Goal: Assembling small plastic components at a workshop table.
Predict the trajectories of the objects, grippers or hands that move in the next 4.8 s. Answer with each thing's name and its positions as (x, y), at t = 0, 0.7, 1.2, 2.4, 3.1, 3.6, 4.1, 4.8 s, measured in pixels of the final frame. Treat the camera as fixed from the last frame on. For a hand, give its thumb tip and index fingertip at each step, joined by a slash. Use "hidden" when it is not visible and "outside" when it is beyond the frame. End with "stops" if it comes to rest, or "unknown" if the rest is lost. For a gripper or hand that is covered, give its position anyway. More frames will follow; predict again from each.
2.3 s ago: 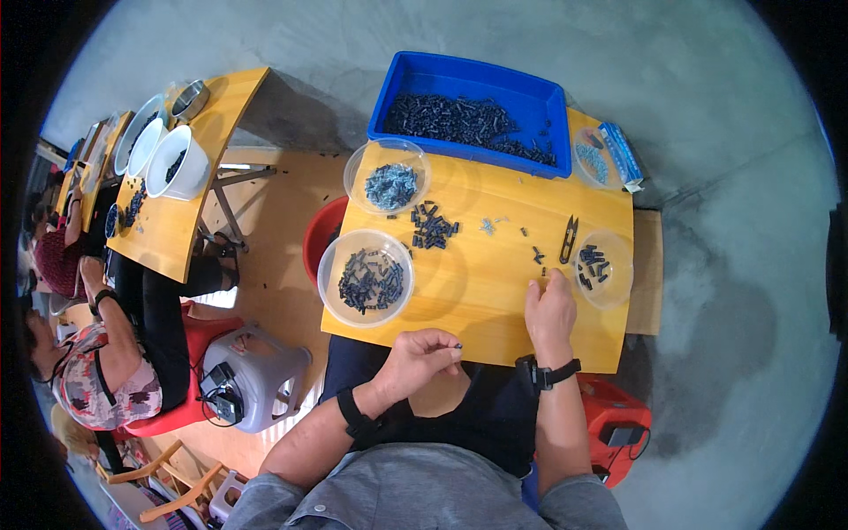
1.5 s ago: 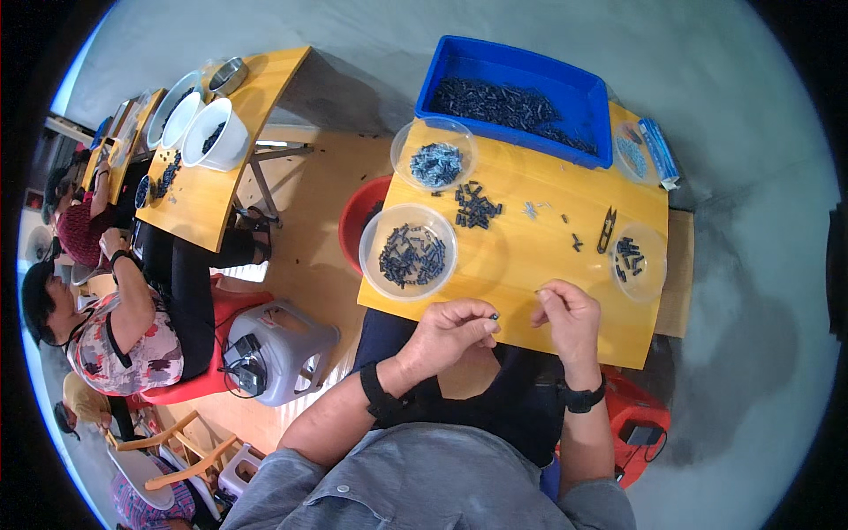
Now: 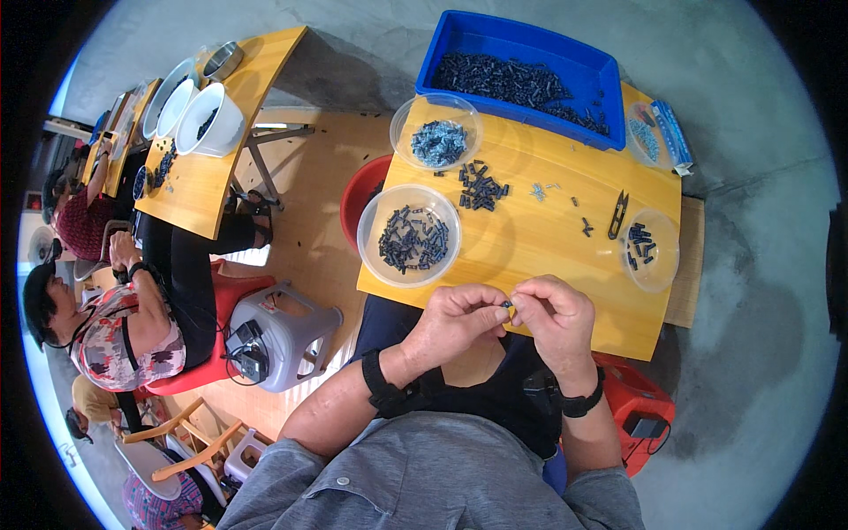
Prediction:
small black plastic sleeve: (506, 305) (506, 302) hidden (521, 330) hidden hidden hidden hidden
left hand: (503, 313)/(508, 311) (504, 309)/(509, 311) (506, 303)/(512, 307) (514, 335)/(518, 342) (496, 337)/(512, 326) (497, 327)/(501, 311) (492, 305)/(495, 301) (493, 305)/(495, 304)
right hand: (516, 299)/(519, 294) (516, 297)/(520, 296) (509, 298)/(516, 295) (531, 299)/(515, 359) (497, 304)/(499, 348) (659, 250)/(650, 272) (536, 228)/(539, 224) (496, 212)/(504, 209)

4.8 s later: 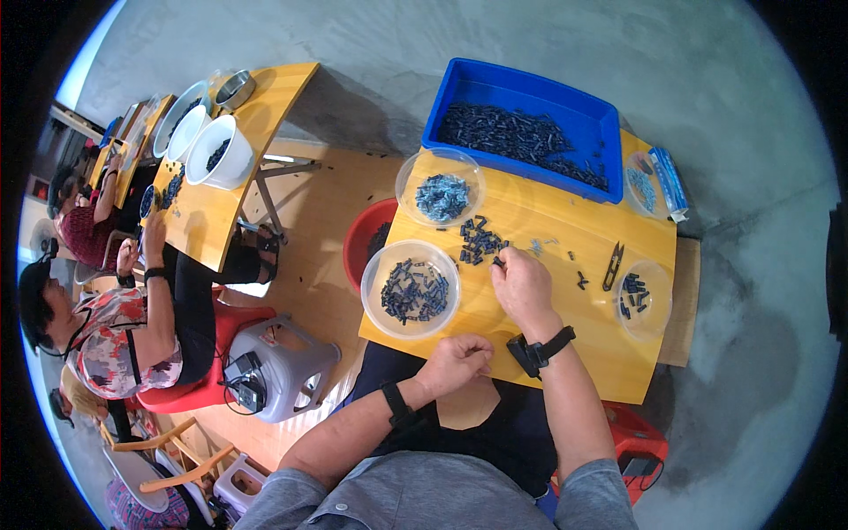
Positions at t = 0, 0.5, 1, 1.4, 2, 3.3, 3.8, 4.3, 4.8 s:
small black plastic sleeve: (498, 262) (507, 265) (514, 309) (508, 334) hidden (486, 347) (491, 355) (499, 358) (499, 361)
tiny light blue insert: hidden hidden hidden hidden hidden (549, 243) (534, 290) (510, 354) (504, 363)
left hand: (489, 354)/(492, 353) (488, 353)/(492, 352) (495, 335)/(497, 321) (505, 340)/(506, 332) (510, 345)/(510, 343) (485, 351)/(486, 349) (489, 361)/(492, 358) (497, 365)/(502, 364) (496, 367)/(501, 369)
right hand: (495, 266)/(503, 262) (506, 272)/(514, 270) (513, 315)/(513, 310) (513, 339)/(511, 331) (515, 344)/(514, 337) (555, 246)/(559, 245) (565, 269)/(565, 271) (520, 354)/(515, 355) (513, 362)/(507, 361)

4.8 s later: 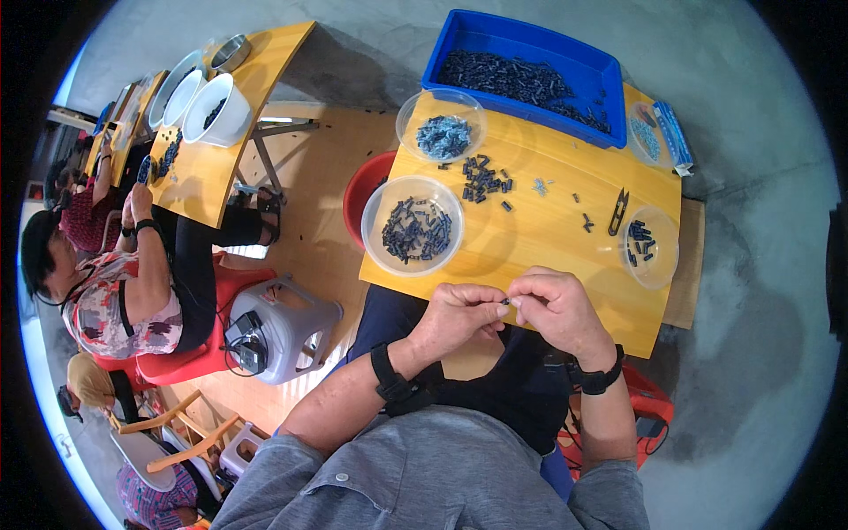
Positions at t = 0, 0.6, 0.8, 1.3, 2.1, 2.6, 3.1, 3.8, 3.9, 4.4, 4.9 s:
small black plastic cap: (506, 205) (506, 205) (506, 205) (506, 205) (506, 205) (506, 205) hidden hidden hidden (518, 267) (513, 288)
right hand: (519, 299)/(513, 299) (518, 292)/(519, 289) (522, 291)/(521, 289) (524, 296)/(523, 292) (526, 298)/(527, 292) (515, 306)/(513, 304) (499, 212)/(499, 204) (496, 200)/(498, 193) (499, 200)/(502, 193) (526, 267)/(521, 265) (527, 289)/(521, 284)

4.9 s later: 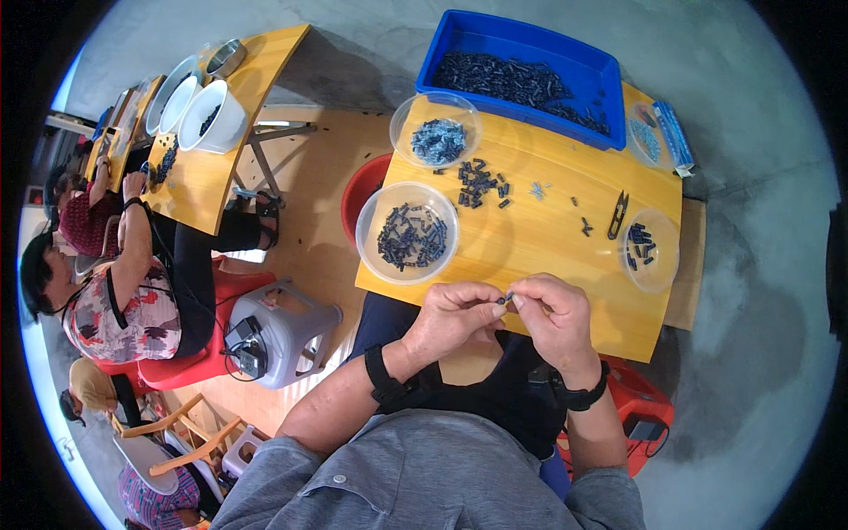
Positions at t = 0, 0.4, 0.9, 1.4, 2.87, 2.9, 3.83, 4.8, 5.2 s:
small black plastic sleeve: (501, 301) (500, 298) (500, 295) (504, 294) hidden hidden (563, 303) hidden hidden
left hand: (501, 307)/(507, 304) (500, 305)/(504, 305) (499, 303)/(503, 305) (507, 302)/(511, 300) (509, 336)/(527, 324) (508, 335)/(526, 324) (505, 316)/(516, 302) (482, 306)/(488, 302) (485, 301)/(491, 301)
right hand: (524, 296)/(517, 291) (518, 295)/(515, 289) (513, 293)/(511, 289) (517, 297)/(510, 291) (517, 302)/(513, 353) (514, 302)/(510, 353) (583, 277)/(559, 317) (509, 213)/(507, 205) (515, 222)/(516, 219)

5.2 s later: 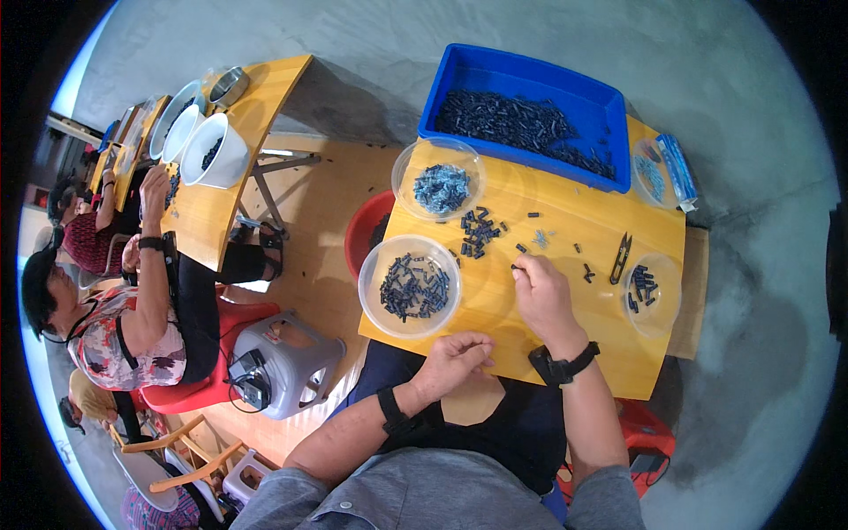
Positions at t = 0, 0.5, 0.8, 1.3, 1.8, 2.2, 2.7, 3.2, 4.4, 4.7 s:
small black plastic sleeve: (515, 268) (505, 346) (503, 347) (501, 348) (497, 342) (502, 346) (512, 353) (511, 378) (493, 356) (490, 358)
tiny light blue insert: hidden hidden hidden hidden hidden (556, 247) (548, 322) (528, 381) hidden hidden
left hand: (487, 348)/(493, 347) (496, 338)/(505, 342) (495, 351)/(505, 353) (497, 351)/(503, 351) (495, 344)/(499, 347) (498, 348)/(502, 349) (505, 357)/(513, 353) (505, 386)/(515, 379) (492, 362)/(492, 356) (488, 362)/(485, 356)
right hand: (518, 272)/(519, 268) (512, 349)/(512, 342) (509, 359)/(506, 352) (561, 268)/(559, 259) (552, 239)/(555, 235) (557, 250)/(555, 253) (555, 324)/(551, 321) (540, 382)/(536, 381) (511, 351)/(507, 353) (504, 353)/(503, 354)

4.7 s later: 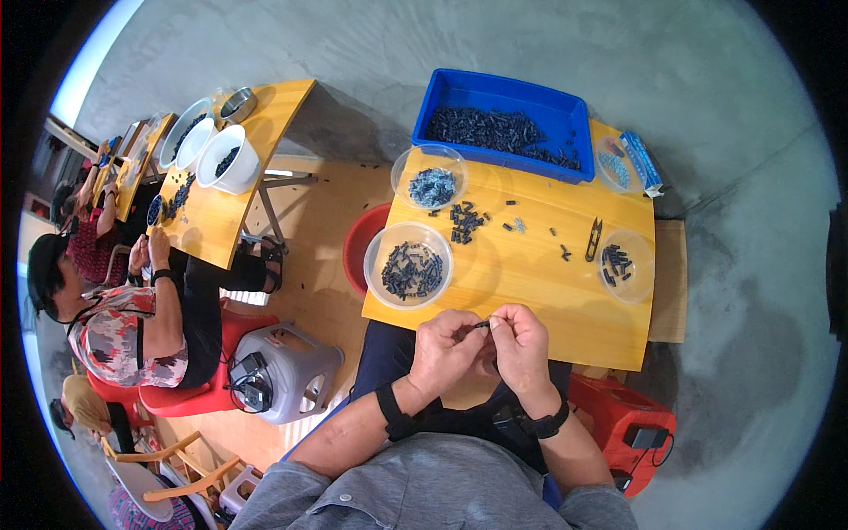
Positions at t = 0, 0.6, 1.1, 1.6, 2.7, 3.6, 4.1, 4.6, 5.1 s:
left hand: (480, 329)/(478, 324) (478, 332)/(479, 330) (476, 334)/(481, 332) (481, 336)/(487, 334) (481, 328)/(484, 332) (489, 326)/(494, 327) (495, 345)/(499, 346) (481, 332)/(482, 329) (483, 331)/(483, 327)
right hand: (494, 319)/(493, 320) (488, 326)/(488, 327) (484, 324)/(481, 328) (493, 330)/(489, 335) (489, 326)/(491, 329) (501, 323)/(500, 322) (504, 338)/(502, 339) (502, 246)/(501, 240) (489, 222)/(492, 220)

